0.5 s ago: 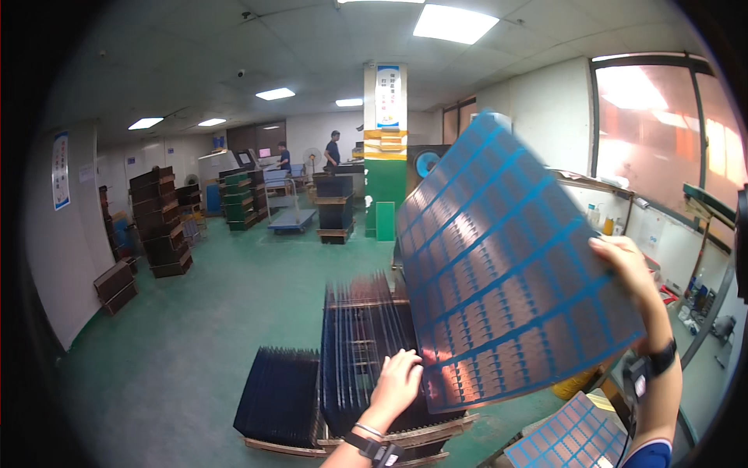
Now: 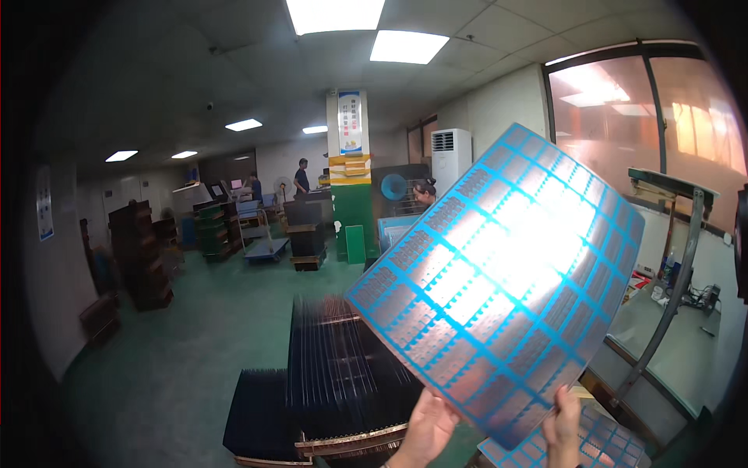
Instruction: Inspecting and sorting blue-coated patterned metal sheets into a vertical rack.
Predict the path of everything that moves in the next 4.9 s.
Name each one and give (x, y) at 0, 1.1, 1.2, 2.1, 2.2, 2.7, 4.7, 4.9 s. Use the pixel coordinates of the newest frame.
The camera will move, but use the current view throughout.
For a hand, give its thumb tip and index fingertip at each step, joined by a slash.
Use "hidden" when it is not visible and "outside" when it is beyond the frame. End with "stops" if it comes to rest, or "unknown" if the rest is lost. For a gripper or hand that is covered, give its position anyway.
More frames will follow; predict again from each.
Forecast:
blue-coated patterned metal sheet: (505, 281) (484, 388) (485, 387) (459, 397) (459, 413) (549, 419) (481, 382) (500, 397)
left hand: (433, 393)/(441, 374) (357, 449)/(361, 436) (352, 449)/(356, 445) (303, 450)/(312, 458) (316, 452)/(322, 459) (408, 440)/(411, 429) (378, 450)/(384, 436) (393, 448)/(400, 435)
right hand: (563, 386)/(559, 386) (613, 449)/(608, 444) (612, 449)/(607, 443) (589, 452)/(581, 450) (588, 447)/(582, 448) (668, 440)/(669, 431) (597, 430)/(590, 421) (594, 432)/(582, 429)

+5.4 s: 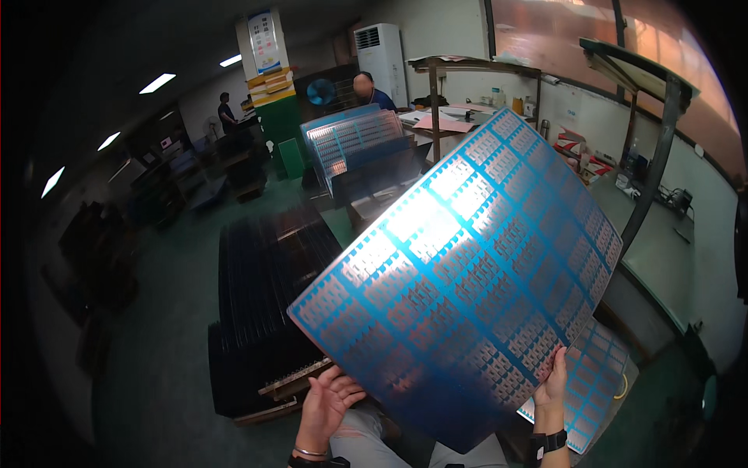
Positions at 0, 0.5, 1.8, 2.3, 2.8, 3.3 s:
blue-coated patterned metal sheet: (462, 281) (519, 323) (554, 345) (559, 345) (531, 345) (529, 337)
left hand: (308, 376)/(340, 364) (400, 368)/(404, 359) (396, 355)/(402, 350) (396, 354)/(401, 347) (387, 351)/(394, 347) (383, 347)/(385, 337)
right hand: (564, 349)/(553, 346) (639, 379)/(634, 367) (628, 420)/(633, 399) (626, 419)/(633, 397) (654, 409)/(646, 393) (661, 391)/(665, 381)

